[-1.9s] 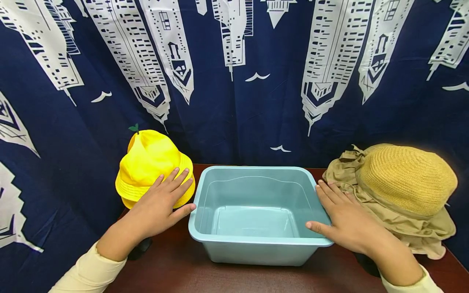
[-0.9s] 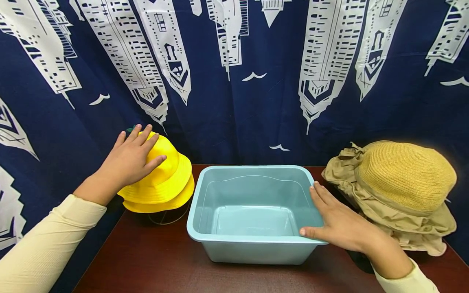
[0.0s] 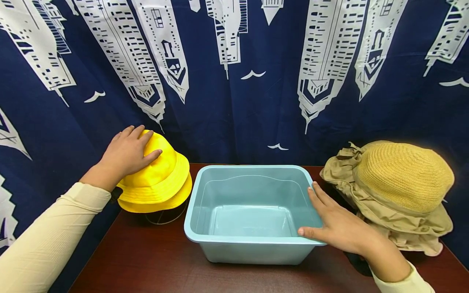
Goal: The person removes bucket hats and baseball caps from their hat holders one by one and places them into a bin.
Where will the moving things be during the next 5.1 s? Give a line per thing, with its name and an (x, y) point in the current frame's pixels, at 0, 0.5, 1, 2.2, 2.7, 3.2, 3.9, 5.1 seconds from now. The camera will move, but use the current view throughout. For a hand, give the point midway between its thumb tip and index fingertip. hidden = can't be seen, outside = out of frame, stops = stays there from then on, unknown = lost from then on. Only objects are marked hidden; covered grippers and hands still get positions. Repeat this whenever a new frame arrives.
yellow bucket hat with green sprout: (155, 168) (154, 169) (154, 167) (170, 159) (192, 163) (214, 172) (243, 193) (260, 203)
left hand: (160, 142) (160, 145) (162, 142) (183, 128) (210, 131) (231, 140) (267, 167) (290, 190)

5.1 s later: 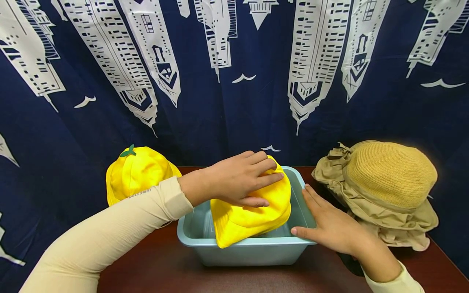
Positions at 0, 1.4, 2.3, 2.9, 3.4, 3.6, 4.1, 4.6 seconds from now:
yellow bucket hat with green sprout: (251, 203) (242, 218) (248, 219) stops
yellow bucket hat with green sprout: (138, 173) (138, 173) (138, 173) (138, 173) (138, 173) (130, 187) (131, 185) (127, 181)
left hand: (280, 190) (267, 204) (235, 173) (172, 152) (165, 157) (165, 159) (162, 164) (163, 163)

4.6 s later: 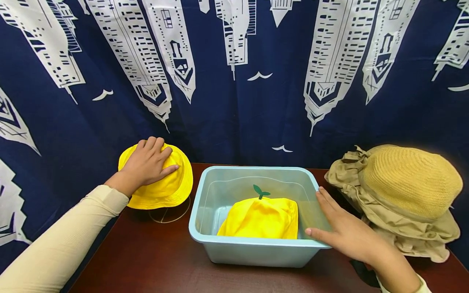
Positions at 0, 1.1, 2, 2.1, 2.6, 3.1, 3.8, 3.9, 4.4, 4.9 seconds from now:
yellow bucket hat with green sprout: (158, 177) (167, 173) (167, 168) (167, 165) (188, 158) (226, 162) (258, 182) (265, 185) (279, 197) (271, 216)
left hand: (176, 159) (176, 151) (171, 141) (173, 139) (198, 126) (239, 136) (277, 176) (282, 183) (279, 218) (267, 220)

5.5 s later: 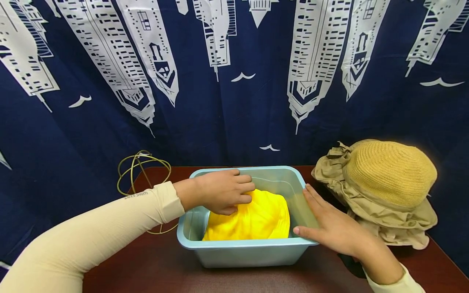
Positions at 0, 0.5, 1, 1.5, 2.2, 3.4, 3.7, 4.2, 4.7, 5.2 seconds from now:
straw hat with ruffled khaki brim: (383, 180) (383, 180) (383, 180) (383, 180) (383, 180) (379, 179) (380, 179) (383, 177) (380, 174) (380, 164)
left hand: (247, 204) (223, 199) (208, 216) stops
right hand: (303, 207) (304, 208) (303, 208) (305, 208) (385, 156) (377, 158) (378, 160) (381, 159) (380, 158) (382, 152)

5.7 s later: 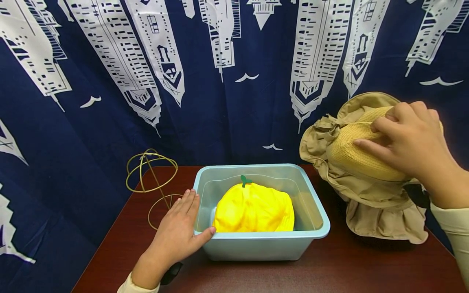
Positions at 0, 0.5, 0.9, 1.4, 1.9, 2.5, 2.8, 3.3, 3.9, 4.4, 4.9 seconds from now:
straw hat with ruffled khaki brim: (368, 149) (335, 139) (299, 142) (266, 158) (252, 178) (249, 189) stops
right hand: (375, 139) (345, 135) (305, 140) (267, 160) (250, 181) (242, 207) (244, 209) (248, 182) (256, 146) (250, 148) (250, 165)

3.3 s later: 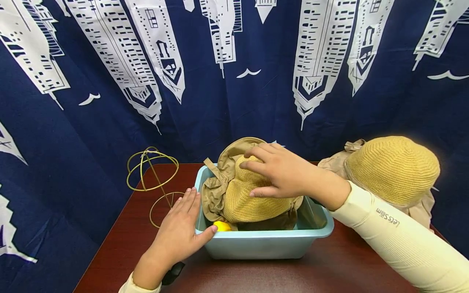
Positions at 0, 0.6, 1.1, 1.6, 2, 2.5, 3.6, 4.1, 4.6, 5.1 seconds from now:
straw hat with ruffled khaki brim: (254, 188) (254, 188) (255, 187) (254, 190) (254, 196) (252, 200) (249, 205) (249, 210) (249, 214) (249, 217)
right hand: (250, 181) (258, 144) (252, 146) (252, 163) (247, 181) (240, 198) (229, 197) (228, 203) unknown

